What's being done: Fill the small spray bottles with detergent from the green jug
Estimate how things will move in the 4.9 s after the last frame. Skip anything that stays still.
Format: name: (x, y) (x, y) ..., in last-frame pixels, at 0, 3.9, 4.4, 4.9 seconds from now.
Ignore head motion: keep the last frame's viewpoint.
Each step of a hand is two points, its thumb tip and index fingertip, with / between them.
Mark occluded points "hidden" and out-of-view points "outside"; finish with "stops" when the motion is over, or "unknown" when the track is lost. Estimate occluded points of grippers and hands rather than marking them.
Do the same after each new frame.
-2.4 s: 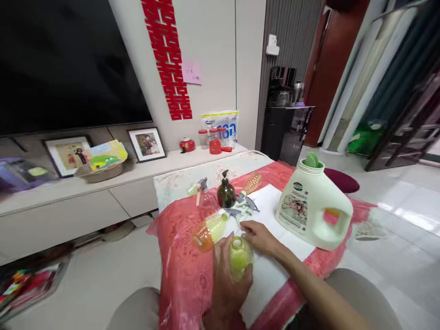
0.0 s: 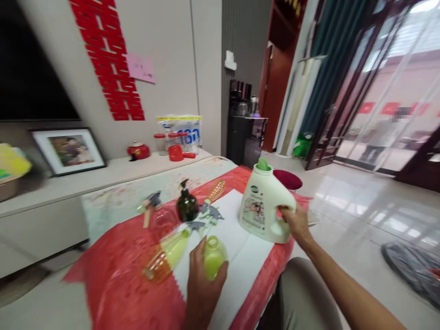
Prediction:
small yellow-green spray bottle: (214, 258) hidden hidden (205, 256)

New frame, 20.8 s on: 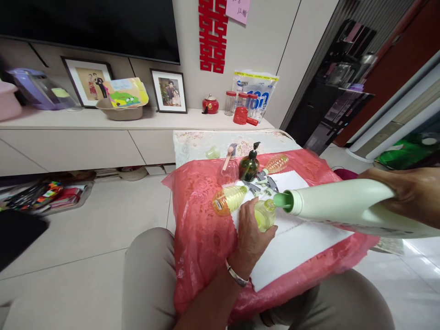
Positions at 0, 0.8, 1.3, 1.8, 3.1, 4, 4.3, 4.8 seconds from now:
pale green detergent jug: hidden (340, 180) (326, 194) (346, 194) stops
small yellow-green spray bottle: (264, 214) (259, 213) (262, 213) (256, 214) (259, 217) (255, 215) (258, 214) (260, 214)
grey and green trigger spray head: (269, 184) (269, 184) (269, 184) (269, 184) (270, 186) (273, 169) (297, 160) (288, 180)
left hand: (269, 226)/(258, 199) (270, 224)/(253, 195) (276, 217)/(252, 197) (265, 221)/(249, 197) (265, 221)/(246, 199) (263, 219)/(243, 198) (262, 221)/(249, 197) (264, 224)/(252, 200)

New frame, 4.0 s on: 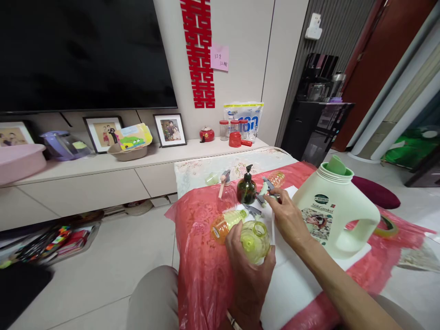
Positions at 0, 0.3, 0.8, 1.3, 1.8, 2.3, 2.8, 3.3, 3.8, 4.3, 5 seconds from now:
small yellow-green spray bottle: (255, 241) (260, 239) (262, 239) (264, 240) (268, 242) (271, 243) (268, 243) (268, 242) (269, 245) (271, 248) (272, 250)
grey and green trigger spray head: (269, 189) (285, 180) (281, 201) (301, 189) (324, 185) (319, 183) (288, 216) (282, 219) (277, 222) (276, 224) (276, 230)
left hand: (264, 245)/(241, 224) (266, 247)/(247, 222) (269, 250)/(252, 224) (271, 252)/(254, 226) (276, 256)/(258, 225) (281, 260)/(262, 226) (280, 256)/(260, 225) (277, 254)/(261, 226) (275, 252)/(261, 225) (279, 254)/(263, 224) (281, 246)/(272, 223)
right hand: (274, 204)/(264, 196) (288, 197)/(278, 191) (300, 217)/(285, 209) (308, 206)/(302, 200) (316, 202)/(316, 188) (303, 198)/(302, 184) (278, 230)/(273, 209) (273, 237)/(269, 220) (270, 239)/(270, 229) (278, 238)/(267, 220) (279, 240)/(272, 226)

